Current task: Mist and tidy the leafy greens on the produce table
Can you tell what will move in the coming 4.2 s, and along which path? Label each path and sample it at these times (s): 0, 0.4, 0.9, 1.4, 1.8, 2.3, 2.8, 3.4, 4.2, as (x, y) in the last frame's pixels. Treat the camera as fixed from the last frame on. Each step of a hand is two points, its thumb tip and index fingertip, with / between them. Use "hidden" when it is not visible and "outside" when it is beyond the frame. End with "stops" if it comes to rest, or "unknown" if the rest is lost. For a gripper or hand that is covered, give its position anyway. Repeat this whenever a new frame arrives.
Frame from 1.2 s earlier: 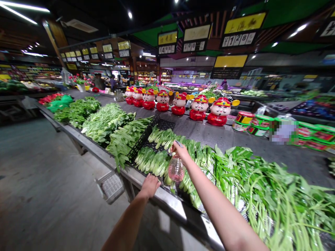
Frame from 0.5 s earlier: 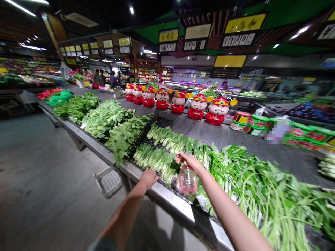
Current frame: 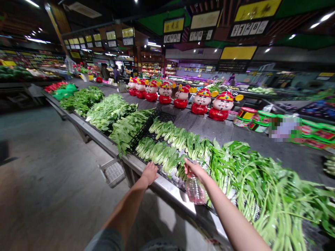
clear pink spray bottle: (195, 186) (185, 179) (175, 170) (171, 169) (172, 173) (186, 183) (194, 194) (204, 205) hidden
left hand: (159, 175)/(157, 168) (158, 176)/(157, 168) (158, 176)/(158, 169) (158, 176)/(158, 169) (158, 177)/(158, 169) (159, 175)/(158, 169) (165, 176)/(163, 170) (173, 179)/(169, 178) (183, 186)/(178, 183)
right hand: (184, 158)/(184, 167) (174, 153)/(177, 162) (163, 147)/(165, 154) (157, 146)/(160, 152) (158, 150)/(162, 157) (176, 155)/(176, 162) (185, 163)/(184, 168) (195, 170)/(194, 179) unknown

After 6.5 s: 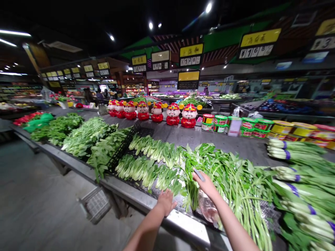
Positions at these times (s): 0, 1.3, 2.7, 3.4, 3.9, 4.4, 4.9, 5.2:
clear pink spray bottle: (207, 203) (222, 215) (230, 211) (228, 240) (223, 247) (214, 244) outside outside
left hand: (177, 201)/(174, 193) (186, 212)/(181, 200) (184, 212)/(181, 200) (184, 212)/(182, 199) (177, 211)/(174, 200) (178, 212)/(174, 201) (181, 208)/(177, 200) (193, 212)/(190, 202)
right hand: (192, 172)/(193, 178) (207, 177)/(210, 188) (221, 175)/(219, 182) (210, 195)/(212, 207) (201, 201)/(206, 215) (192, 201)/(194, 210) (214, 203)/(212, 210) (222, 214)/(224, 226)

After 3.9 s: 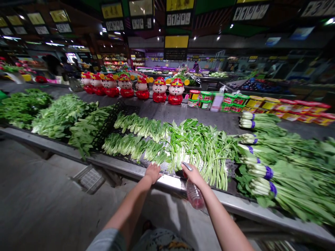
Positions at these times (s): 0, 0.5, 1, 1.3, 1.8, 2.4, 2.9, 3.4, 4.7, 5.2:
clear pink spray bottle: (194, 191) (188, 190) (201, 192) (209, 203) (219, 202) (220, 187) (217, 176) (225, 174) (257, 184) (263, 187)
left hand: (162, 174)/(160, 167) (163, 174)/(160, 167) (166, 171)/(163, 166) (175, 173)/(173, 167) (184, 175)/(182, 167) (184, 175)/(182, 167) (184, 174)/(181, 167) (184, 175)/(182, 168) (194, 175)/(191, 173) (194, 175)/(191, 175)
right hand: (181, 164)/(185, 173) (174, 164)/(175, 171) (191, 164)/(189, 169) (197, 171)/(197, 178) (211, 170)/(208, 175) (215, 158)/(211, 161) (213, 149)/(211, 156) (222, 145)/(220, 153) (252, 153)/(247, 161) (257, 155)/(253, 162)

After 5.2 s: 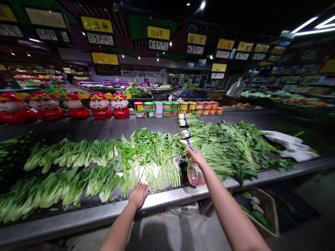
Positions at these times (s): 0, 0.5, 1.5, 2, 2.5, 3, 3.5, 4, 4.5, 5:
clear pink spray bottle: (195, 171) (195, 183) (196, 213) (193, 212) (188, 212) (183, 187) (188, 173) (190, 168) (186, 166) (180, 166)
left hand: (149, 187)/(148, 187) (149, 187)/(148, 188) (149, 187)/(148, 190) (149, 187)/(148, 191) (149, 187)/(148, 193) (149, 187)/(146, 195) stops

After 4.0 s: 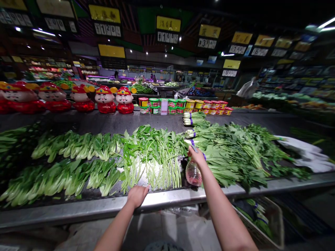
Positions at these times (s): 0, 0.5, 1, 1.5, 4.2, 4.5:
clear pink spray bottle: (193, 170) (189, 167) (182, 167) (175, 165) (142, 186) (143, 193)
left hand: (149, 185)/(145, 194) (148, 185)/(145, 194) (149, 185)/(144, 194) (149, 184)/(145, 194) (126, 188)/(125, 195) (126, 189)/(125, 194)
right hand: (189, 146)/(189, 152) (184, 144)/(184, 150) (174, 143)/(175, 151) (166, 144)/(166, 144) (136, 157)/(138, 162) (135, 163)/(136, 172)

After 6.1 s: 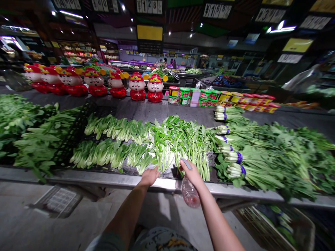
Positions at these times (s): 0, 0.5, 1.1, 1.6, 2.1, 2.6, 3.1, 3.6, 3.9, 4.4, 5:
clear pink spray bottle: (190, 190) (202, 180) (214, 178) (222, 177) (227, 180) (230, 180) (231, 188) (227, 200) (228, 210) (230, 211) (221, 211)
left hand: (160, 171)/(158, 167) (163, 170)/(162, 165) (176, 174)/(174, 170) (176, 174)/(173, 170) stops
right hand: (180, 160)/(180, 168) (195, 150)/(194, 159) (212, 149)/(208, 156) (223, 149)/(217, 154) (227, 151)/(222, 159) (231, 152)/(227, 159) (229, 158)/(224, 165) (223, 168)/(220, 177) (223, 174)/(220, 184) (222, 175)/(218, 184) (211, 176)/(211, 186)

